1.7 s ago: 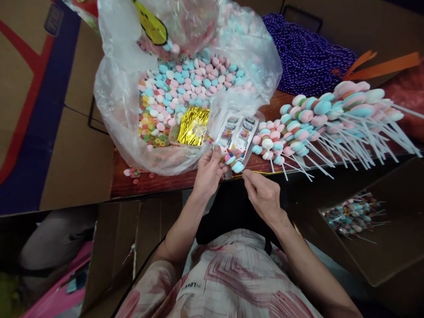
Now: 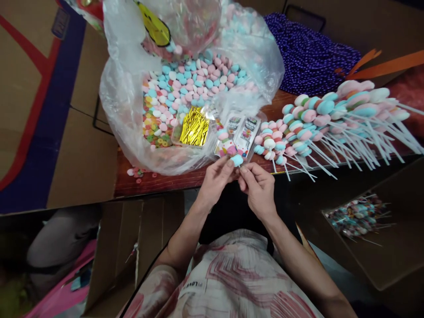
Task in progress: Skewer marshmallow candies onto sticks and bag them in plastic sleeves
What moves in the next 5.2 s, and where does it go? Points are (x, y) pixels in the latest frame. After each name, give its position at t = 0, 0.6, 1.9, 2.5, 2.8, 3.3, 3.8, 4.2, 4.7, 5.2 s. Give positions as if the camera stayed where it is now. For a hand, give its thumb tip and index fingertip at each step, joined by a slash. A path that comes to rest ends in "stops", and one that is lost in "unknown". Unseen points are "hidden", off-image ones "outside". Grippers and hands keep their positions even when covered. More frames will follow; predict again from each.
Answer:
marshmallow candy skewer: (234, 155) (233, 164) (238, 159) (236, 162) (236, 161) (233, 163) (232, 164) (234, 169) (236, 168) (237, 159)
clear printed plastic sleeve: (227, 144) (224, 153) (231, 146) (229, 151) (229, 152) (223, 149) (222, 149) (223, 154) (224, 151) (229, 149)
left hand: (231, 160)/(238, 157) (225, 141)/(230, 153) (235, 153)/(231, 159) (233, 160)/(229, 167) (234, 161)/(227, 169) (227, 143)/(224, 148) (232, 148)/(228, 151) (224, 140)/(221, 148) (232, 143)/(233, 150) (228, 147)/(234, 151)
right hand: (241, 168)/(239, 177) (244, 173)/(243, 182) (245, 175)/(243, 181) (244, 177)/(242, 185) (245, 176)/(242, 182) (240, 177)/(239, 183) (242, 181)/(239, 186) (248, 187)/(244, 191) (245, 180)/(244, 187) (250, 173)/(244, 180)

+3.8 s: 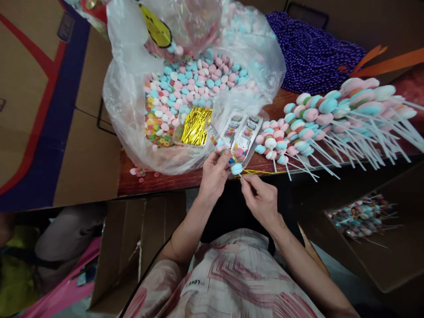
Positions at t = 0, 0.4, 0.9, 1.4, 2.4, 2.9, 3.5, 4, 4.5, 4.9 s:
marshmallow candy skewer: (233, 163) (235, 168) (237, 168) (239, 158) (242, 157) (240, 157) (239, 160) (235, 160) stops
clear printed plastic sleeve: (223, 148) (224, 153) (225, 150) (231, 148) (233, 147) (234, 145) (228, 150) (225, 147) (226, 147) (228, 150)
left hand: (233, 148)/(229, 150) (225, 139)/(223, 147) (233, 143)/(234, 150) (229, 147)/(236, 150) (243, 162)/(235, 161) (238, 158)/(236, 158) (235, 166)/(235, 171) (228, 165)/(229, 170) (227, 162)/(230, 163) (231, 164)/(231, 168)
right hand: (243, 180)/(240, 186) (249, 186)/(245, 191) (246, 179)/(245, 187) (251, 172)/(246, 179) (252, 169)/(250, 179) (249, 173)/(245, 181) (248, 171)/(246, 179) (246, 176)/(240, 180) (243, 177)/(237, 179) (243, 178)/(236, 180)

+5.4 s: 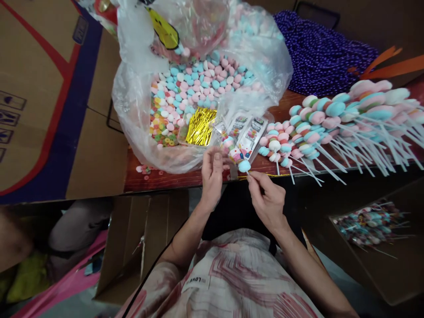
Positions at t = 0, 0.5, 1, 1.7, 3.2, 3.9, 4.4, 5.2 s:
marshmallow candy skewer: (240, 161) (232, 167) (234, 163) (233, 162) (241, 162) (237, 158) (245, 152) (246, 155)
clear printed plastic sleeve: (231, 148) (224, 154) (225, 151) (225, 152) (231, 152) (229, 148) (241, 139) (235, 144)
left hand: (220, 153)/(222, 151) (224, 140)/(223, 146) (232, 147)/(234, 151) (232, 146)/(233, 150) (241, 152)/(242, 152) (238, 148)/(243, 151) unknown
right hand: (250, 178)/(243, 177) (243, 180)/(239, 186) (240, 174)/(236, 181) (241, 176)/(236, 165) (243, 168)/(243, 160) (243, 173)/(240, 162) (252, 168)/(246, 169) (254, 170)/(248, 167)

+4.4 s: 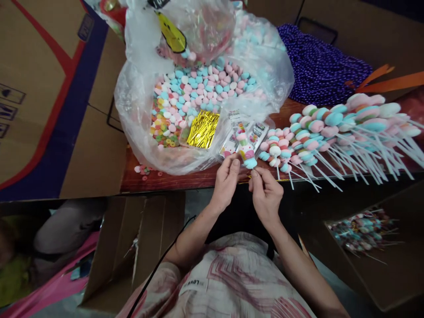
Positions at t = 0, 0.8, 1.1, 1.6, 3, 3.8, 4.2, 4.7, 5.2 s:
marshmallow candy skewer: (248, 156) (248, 159) (247, 162) (241, 161) (239, 164) stops
clear printed plastic sleeve: (244, 143) (238, 148) (238, 152) (232, 149) (230, 152) stops
right hand: (254, 172)/(248, 173) (255, 174)/(250, 172) (254, 176)/(248, 174) (249, 175)/(243, 176) (246, 174)/(242, 182) (246, 177)/(244, 179) (244, 179)/(241, 180) (247, 177)/(243, 181) (248, 173)/(244, 182)

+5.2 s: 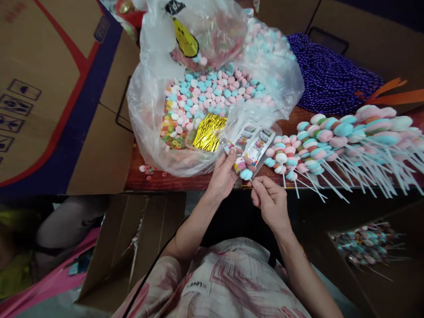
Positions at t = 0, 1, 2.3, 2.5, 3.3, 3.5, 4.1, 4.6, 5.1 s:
left hand: (238, 144)/(241, 152) (228, 149)/(234, 149) (234, 147)/(243, 150) (240, 147)/(240, 152) (243, 158)/(246, 158) (238, 156)/(243, 156) (241, 155)/(240, 157) (245, 159)/(246, 157) (243, 154)/(249, 158)
right hand: (253, 180)/(248, 188) (245, 185)/(240, 173) (249, 174)/(246, 182) (244, 177)/(242, 183) (246, 173)/(244, 171) (242, 176)/(242, 172) (243, 179)/(238, 169) (246, 174)/(243, 172) (246, 168)/(248, 174)

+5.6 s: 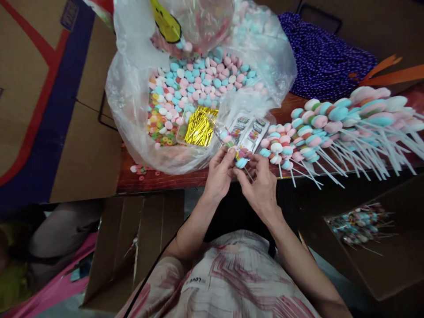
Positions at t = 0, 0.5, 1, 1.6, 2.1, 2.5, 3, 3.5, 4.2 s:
left hand: (237, 148)/(236, 149) (239, 150)/(238, 149) (238, 150)/(240, 149) (235, 155)/(233, 155) (240, 152)/(236, 153) (240, 156)/(236, 165) (243, 165)/(239, 173) (233, 145)/(232, 146) (248, 155)/(243, 152)
right hand: (238, 168)/(246, 158) (242, 163)/(241, 161) (246, 168)/(239, 164) (248, 162)/(245, 162) (247, 164)/(243, 163) (250, 167)/(243, 163) (251, 169)/(243, 165) (247, 170)/(242, 163) (248, 168)/(245, 162)

